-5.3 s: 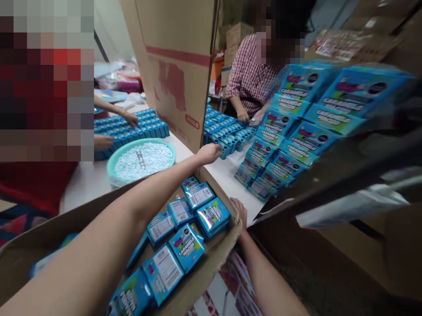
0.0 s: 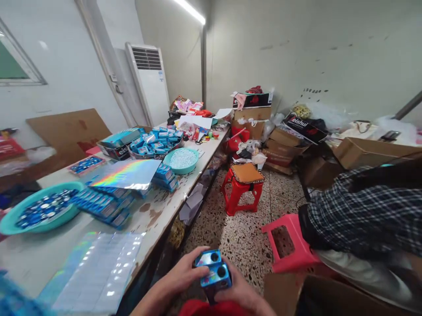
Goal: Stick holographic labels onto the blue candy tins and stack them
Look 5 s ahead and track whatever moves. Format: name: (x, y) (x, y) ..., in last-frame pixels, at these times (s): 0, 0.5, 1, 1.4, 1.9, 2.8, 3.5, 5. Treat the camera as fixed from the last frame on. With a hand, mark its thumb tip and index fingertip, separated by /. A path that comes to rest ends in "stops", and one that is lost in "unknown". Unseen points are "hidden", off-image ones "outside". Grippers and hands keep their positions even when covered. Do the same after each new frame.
blue candy tin: (208, 259) (227, 170) (221, 149) (216, 145) (211, 141) (189, 135) (191, 141) (192, 137)
blue candy tin: (216, 277) (229, 176) (223, 152) (218, 146) (214, 143) (216, 144) (214, 143) (214, 147)
left hand: (209, 270)/(212, 249) (213, 165)/(213, 167) (208, 151)/(205, 152) (206, 150)/(204, 151) (209, 141)/(208, 140) (190, 136)/(187, 135) (191, 142)/(189, 141) (190, 142)/(190, 144)
right hand: (218, 302)/(214, 257) (230, 176)/(229, 174) (221, 151)/(223, 153) (217, 145)/(217, 147) (216, 142)/(212, 144) (215, 144)/(216, 146) (213, 144)/(213, 145) (214, 147)/(214, 148)

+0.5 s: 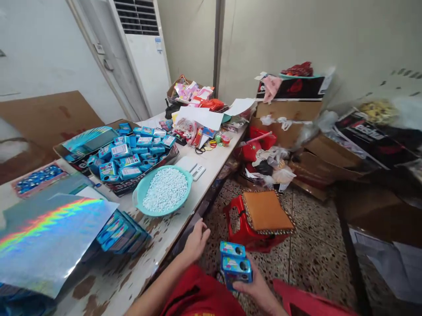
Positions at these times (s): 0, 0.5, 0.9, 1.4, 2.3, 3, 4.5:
blue candy tin: (232, 250) (229, 181) (222, 167) (214, 160) (181, 151) (185, 156) (185, 152)
blue candy tin: (236, 270) (232, 189) (226, 172) (220, 164) (222, 164) (220, 163) (219, 169)
left hand: (208, 231)/(208, 230) (209, 174)/(204, 173) (207, 172)/(203, 171) (212, 163)/(211, 158) (181, 153)/(177, 149) (185, 158)/(182, 155) (180, 164)/(180, 165)
right hand: (236, 286)/(235, 252) (229, 190)/(232, 186) (223, 172)/(224, 170) (222, 164)/(216, 162) (221, 166)/(222, 167) (218, 164)/(219, 164) (219, 171)/(219, 170)

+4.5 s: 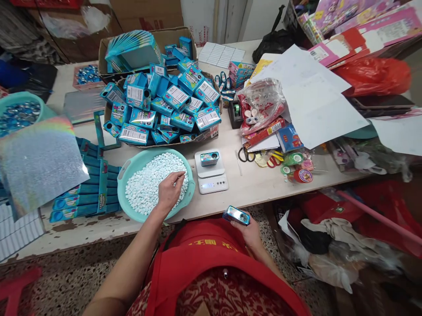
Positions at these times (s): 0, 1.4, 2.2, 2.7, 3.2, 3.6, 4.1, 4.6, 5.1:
blue candy tin: (210, 159) (204, 158) (209, 157) (210, 158) (210, 158) (210, 158) (237, 165) (248, 182) (225, 208)
blue candy tin: (237, 216) (258, 201) (255, 223) (252, 223) (249, 226) (249, 227) (248, 192) (250, 192) (224, 224)
left hand: (183, 176)/(186, 174) (201, 163)/(201, 154) (205, 161)/(206, 153) (191, 159)/(188, 150) (181, 161)/(180, 157) (186, 160)/(185, 154) (231, 171)/(235, 162) (244, 197)/(257, 179) (215, 238)/(222, 201)
right hand: (231, 222)/(236, 213) (254, 203)/(259, 198) (253, 226)/(258, 221) (249, 226)/(254, 220) (246, 229)/(250, 223) (245, 231)/(249, 224) (246, 196)/(249, 191) (243, 194)/(250, 181) (215, 232)/(223, 204)

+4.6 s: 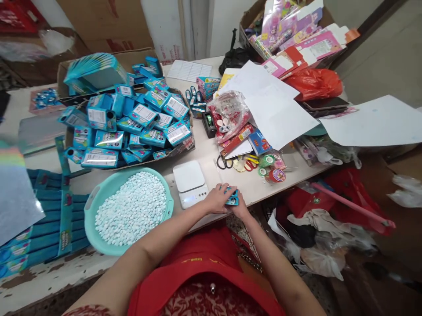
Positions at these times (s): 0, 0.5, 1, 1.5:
blue candy tin: (228, 190) (201, 226) outside hidden
blue candy tin: (232, 200) (201, 244) outside hidden
left hand: (225, 207)/(235, 187) (190, 264)/(194, 220) outside unknown
right hand: (225, 204)/(231, 188) (195, 253)/(203, 220) unknown

